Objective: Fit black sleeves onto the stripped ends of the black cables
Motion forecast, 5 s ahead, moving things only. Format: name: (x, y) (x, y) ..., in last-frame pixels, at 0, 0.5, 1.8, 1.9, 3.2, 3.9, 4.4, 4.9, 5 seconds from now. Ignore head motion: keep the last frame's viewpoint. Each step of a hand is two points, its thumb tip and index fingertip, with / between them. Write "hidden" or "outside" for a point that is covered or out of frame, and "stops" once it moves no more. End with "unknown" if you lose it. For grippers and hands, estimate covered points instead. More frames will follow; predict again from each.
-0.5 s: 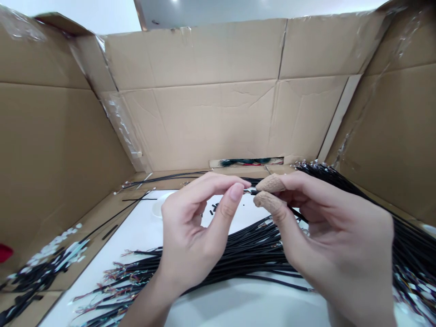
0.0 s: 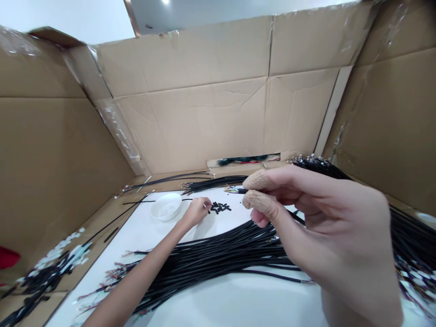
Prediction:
black cable with stripped ends: (297, 218) (302, 218) (271, 217) (270, 217) (255, 227) (250, 232) (252, 230) (241, 238) (233, 224)
black sleeve tube: hidden hidden (217, 205) (220, 208) (216, 224) (218, 222) (211, 220) (201, 201) (192, 189)
right hand: (258, 200)/(249, 206) (260, 200)/(252, 205) (241, 212)/(224, 203) (243, 216)/(227, 210) (244, 220)/(227, 220) (237, 228)/(224, 218) unknown

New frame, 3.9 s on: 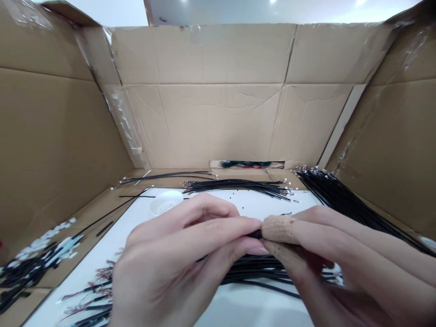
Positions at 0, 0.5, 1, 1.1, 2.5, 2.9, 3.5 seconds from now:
black cable with stripped ends: (300, 251) (297, 248) (286, 257) (280, 240) (251, 197) (263, 197) (260, 203)
black sleeve tube: (255, 233) (243, 229) (237, 208) (226, 193) (190, 183) (197, 188) (194, 185)
left hand: (248, 233)/(269, 235) (250, 222)/(256, 222) (273, 234)/(257, 214) (253, 202)/(236, 191) (224, 191)/(204, 178) (234, 194)/(212, 191) (227, 189)/(207, 178)

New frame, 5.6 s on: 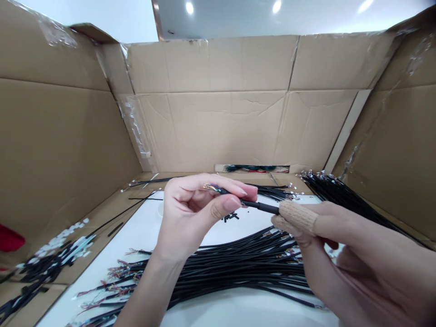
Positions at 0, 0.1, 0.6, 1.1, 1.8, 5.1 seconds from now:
black cable with stripped ends: (251, 204) (251, 204) (254, 196) (261, 204) (263, 204) hidden
black sleeve tube: (268, 209) (269, 209) (273, 201) (278, 209) (274, 210) hidden
left hand: (242, 197)/(245, 193) (244, 199)/(245, 195) (239, 178)/(246, 192) (253, 197)/(259, 195) (271, 199)/(270, 201) (159, 151)/(148, 134)
right hand: (305, 218)/(283, 236) (305, 221)/(283, 234) (294, 242)/(278, 218) (299, 240)/(282, 229) (293, 234)/(275, 224) unknown

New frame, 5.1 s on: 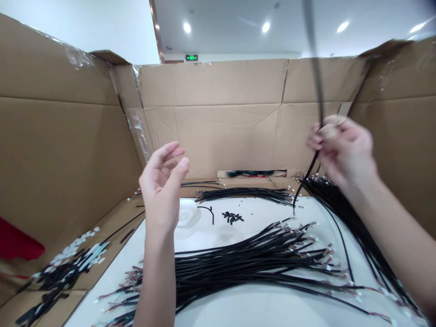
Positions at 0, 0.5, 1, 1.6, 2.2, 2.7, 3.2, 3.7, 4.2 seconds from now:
black cable with stripped ends: hidden (272, 178) (273, 203) (305, 206) (320, 209) (319, 210) (322, 211) (323, 206) (325, 205)
left hand: (190, 158)/(178, 146) (239, 174)/(233, 154) (246, 176)/(261, 180) (272, 206)/(277, 199) (281, 208)/(291, 205) (279, 210)/(295, 210) (278, 213)/(297, 212) (282, 211)/(295, 205) (304, 211)/(281, 181)

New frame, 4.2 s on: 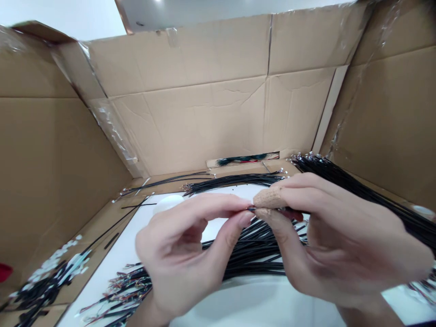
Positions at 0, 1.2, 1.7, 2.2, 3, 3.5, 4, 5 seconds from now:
black cable with stripped ends: (297, 211) (315, 203) (299, 221) (289, 222) (297, 222) (285, 234) (286, 240) (279, 232)
short black sleeve: hidden hidden (228, 204) (237, 218) (249, 214) (237, 226) (246, 233) (244, 217)
right hand: (268, 211)/(257, 218) (279, 199)/(279, 202) (266, 219)/(252, 225) (270, 209)/(251, 221) (267, 227)/(256, 233) (269, 227)/(262, 233) (274, 223)/(260, 228) unknown

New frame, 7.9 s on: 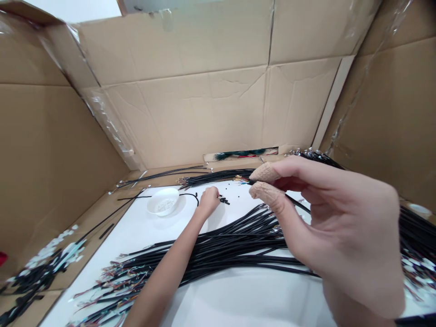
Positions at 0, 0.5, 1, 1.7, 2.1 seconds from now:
black cable with stripped ends: (298, 205) (301, 205) (295, 201) (278, 212) (281, 215)
black sleeve tube: hidden hidden (231, 184) (222, 202) (222, 206)
right hand: (265, 191)/(258, 198) (263, 194)/(254, 196) (259, 192)/(250, 189) (242, 205)/(235, 210) (247, 214)/(235, 220)

